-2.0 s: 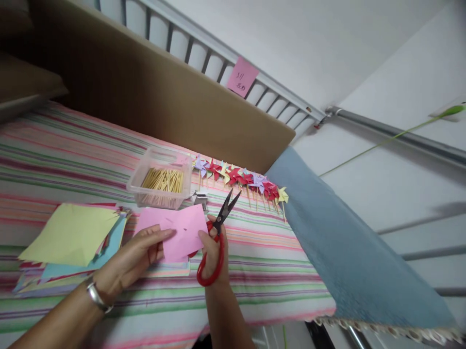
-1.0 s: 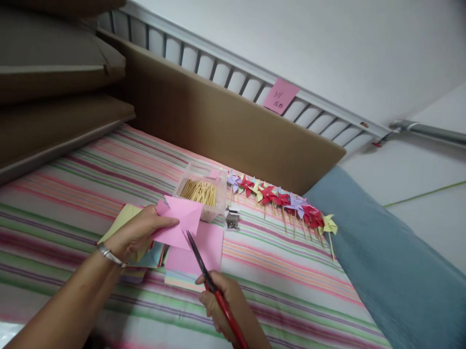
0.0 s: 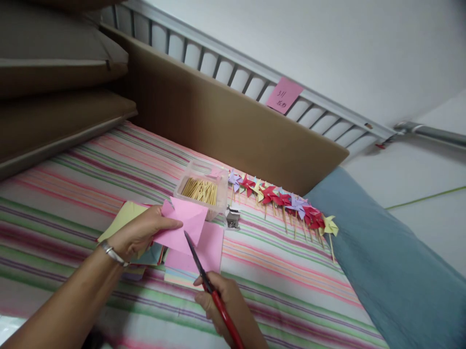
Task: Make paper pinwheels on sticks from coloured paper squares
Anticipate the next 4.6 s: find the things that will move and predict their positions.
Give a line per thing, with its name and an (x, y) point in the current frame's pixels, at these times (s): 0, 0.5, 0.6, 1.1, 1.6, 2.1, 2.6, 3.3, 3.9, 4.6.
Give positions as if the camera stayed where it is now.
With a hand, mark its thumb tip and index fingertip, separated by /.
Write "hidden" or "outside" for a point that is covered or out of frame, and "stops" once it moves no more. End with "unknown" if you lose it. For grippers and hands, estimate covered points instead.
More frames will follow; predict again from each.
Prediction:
red-handled scissors: (208, 285) (208, 287) (208, 288) (251, 266) (252, 258) (244, 259) (229, 269) (213, 285) (215, 287) (278, 271)
pink pinwheel paper with diagonal slits: (182, 225) (183, 226) (182, 225) (192, 244) (211, 252) (208, 245) (192, 229) (184, 224) (183, 221) (191, 218)
left hand: (186, 225)/(189, 219) (186, 226)/(188, 221) (185, 225)/(186, 220) (193, 245)/(195, 241) (213, 247)/(215, 248) (216, 243)/(216, 236) (198, 229)/(201, 218) (187, 224)/(193, 213) (187, 220)/(191, 210) (195, 221)/(197, 217)
right hand: (193, 296)/(193, 288) (193, 297)/(192, 290) (193, 297)/(192, 289) (233, 267)/(235, 250) (232, 259)/(237, 244) (224, 255)/(231, 241) (212, 269)/(213, 253) (199, 297)/(197, 287) (203, 303)/(199, 292) (250, 260)/(249, 253)

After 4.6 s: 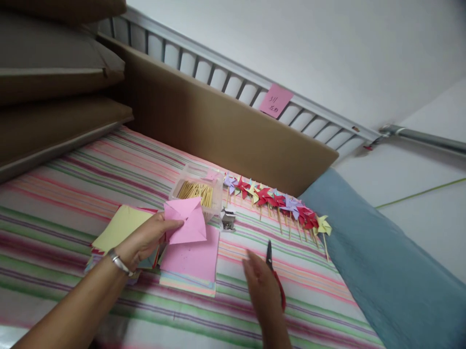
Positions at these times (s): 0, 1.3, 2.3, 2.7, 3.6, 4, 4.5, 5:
pink pinwheel paper with diagonal slits: (185, 220) (200, 240) (233, 226) (197, 233) (194, 235) (205, 235) (197, 234) (193, 234)
left hand: (189, 223)/(192, 219) (204, 238)/(204, 230) (194, 228)/(200, 229) (193, 231)/(198, 223) (191, 230)/(194, 220) (198, 234)/(200, 231) (197, 231)/(204, 223) (191, 233)/(195, 226)
right hand: (244, 261)/(244, 253) (208, 246)/(205, 245) (240, 244)/(236, 240) (210, 258)/(196, 249) (227, 239)/(219, 238) (222, 243)/(220, 248) (209, 254)/(199, 248) (203, 256)/(193, 250)

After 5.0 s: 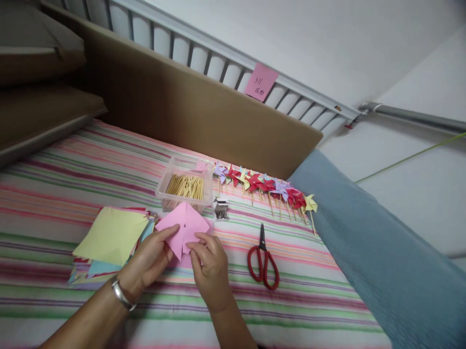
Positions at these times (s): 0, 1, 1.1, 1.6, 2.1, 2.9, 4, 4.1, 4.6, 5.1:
pink pinwheel paper with diagonal slits: (184, 229) (189, 235) (189, 235) (189, 236) (192, 238) (195, 247) (186, 228) (181, 224) (181, 229) (190, 237)
left hand: (182, 227)/(186, 221) (196, 237)/(194, 235) (196, 237)/(194, 236) (195, 236)/(199, 234) (200, 242)/(199, 242) (198, 247)/(198, 243) (189, 229)/(188, 234) (184, 225)/(182, 228) (186, 230)/(181, 233) (193, 238)/(187, 246)
right hand: (196, 249)/(186, 244) (194, 244)/(192, 249) (195, 244)/(193, 249) (195, 244)/(193, 250) (197, 244)/(195, 249) (199, 248)/(205, 228) (206, 238)/(213, 224) (206, 243)/(212, 224) (192, 250)/(184, 250) (196, 245)/(193, 250)

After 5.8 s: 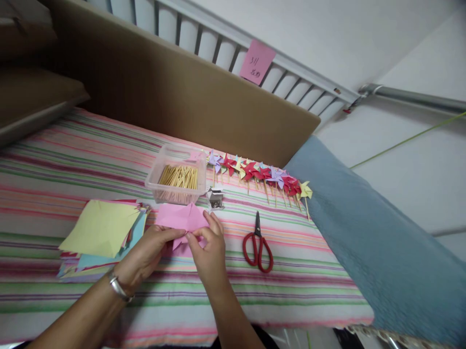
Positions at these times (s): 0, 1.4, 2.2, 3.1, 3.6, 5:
pink pinwheel paper with diagonal slits: (186, 229) (189, 243) (194, 229) (189, 226) (172, 219) (186, 231)
left hand: (188, 230)/(191, 232) (192, 244)/(185, 245) (196, 230)/(195, 228) (189, 227)/(187, 229) (170, 214)/(165, 214) (188, 230)/(173, 233)
right hand: (191, 233)/(190, 239) (193, 245)/(193, 218) (197, 229)/(207, 213) (192, 227)/(200, 214) (186, 239)/(178, 225) (191, 234)/(190, 240)

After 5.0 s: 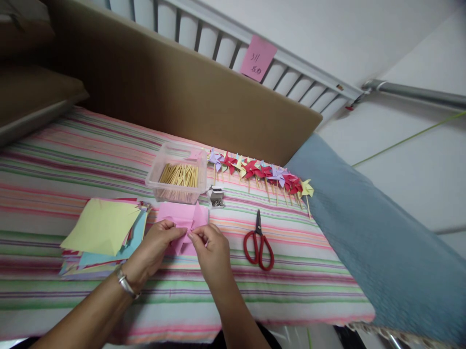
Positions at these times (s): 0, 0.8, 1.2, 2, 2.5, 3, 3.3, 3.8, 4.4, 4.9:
pink pinwheel paper with diagonal slits: (186, 230) (190, 233) (192, 240) (198, 231) (194, 229) (173, 213) (173, 216) (184, 223) (187, 226) (187, 226)
left hand: (189, 229)/(174, 232) (193, 232)/(178, 236) (193, 238)/(186, 240) (198, 230)/(199, 226) (196, 227)/(197, 225) (173, 211)/(172, 208) (174, 214)/(172, 212) (186, 223)/(183, 224) (191, 226)/(188, 226) (191, 226)/(188, 226)
right hand: (191, 232)/(191, 238) (194, 234)/(195, 240) (203, 236)/(209, 213) (204, 227)/(218, 208) (196, 227)/(212, 210) (193, 234)/(189, 216) (183, 237)/(176, 230) (188, 231)/(185, 231) (191, 228)/(190, 231) (192, 228)/(192, 231)

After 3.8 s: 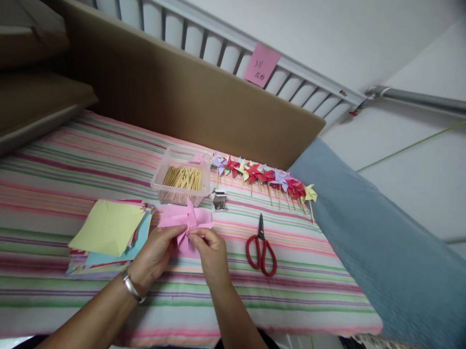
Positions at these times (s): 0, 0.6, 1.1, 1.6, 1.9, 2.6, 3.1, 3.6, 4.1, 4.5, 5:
pink pinwheel paper with diagonal slits: (188, 226) (191, 229) (191, 229) (193, 229) (193, 229) (192, 233) (195, 241) (183, 219) (138, 196) (139, 194) (132, 192)
left hand: (190, 226)/(187, 226) (194, 228)/(192, 228) (194, 229)/(192, 228) (196, 230)/(195, 227) (196, 229)/(195, 227) (192, 230)/(187, 238) (198, 240)/(190, 248) (185, 222)/(179, 225) (141, 197)/(136, 192) (140, 193)/(139, 197) (131, 191)/(138, 188)
right hand: (191, 234)/(188, 234) (195, 231)/(193, 233) (196, 230)/(195, 234) (197, 230)/(196, 233) (198, 230)/(196, 233) (210, 225)/(206, 226) (199, 244)/(198, 243) (216, 227)/(214, 220) (214, 202)/(216, 202) stops

